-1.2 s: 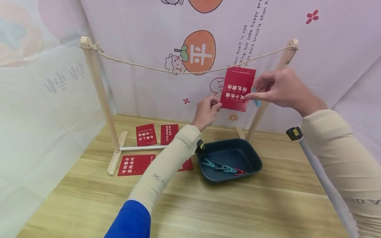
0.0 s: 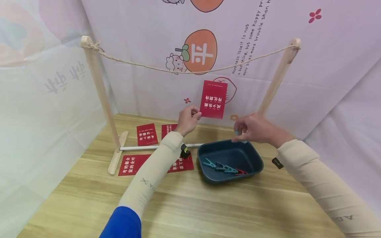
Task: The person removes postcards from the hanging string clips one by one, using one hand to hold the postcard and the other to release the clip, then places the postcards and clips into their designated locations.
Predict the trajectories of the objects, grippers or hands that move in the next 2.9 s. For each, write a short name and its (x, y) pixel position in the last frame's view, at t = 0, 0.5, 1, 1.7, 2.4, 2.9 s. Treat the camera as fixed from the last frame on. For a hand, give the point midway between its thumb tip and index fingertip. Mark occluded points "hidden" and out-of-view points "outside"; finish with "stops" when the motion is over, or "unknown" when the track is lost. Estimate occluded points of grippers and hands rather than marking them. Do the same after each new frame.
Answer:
red postcard with white text: (214, 100) (206, 108) (202, 115) (199, 122) (195, 127) (195, 131)
light blue clothespin: (240, 136) (234, 141) hidden hidden hidden hidden
left hand: (205, 113) (198, 119) (195, 125) (193, 132) (191, 135) (191, 136)
right hand: (238, 138) (234, 146) (233, 152) (234, 160) (234, 163) (234, 164)

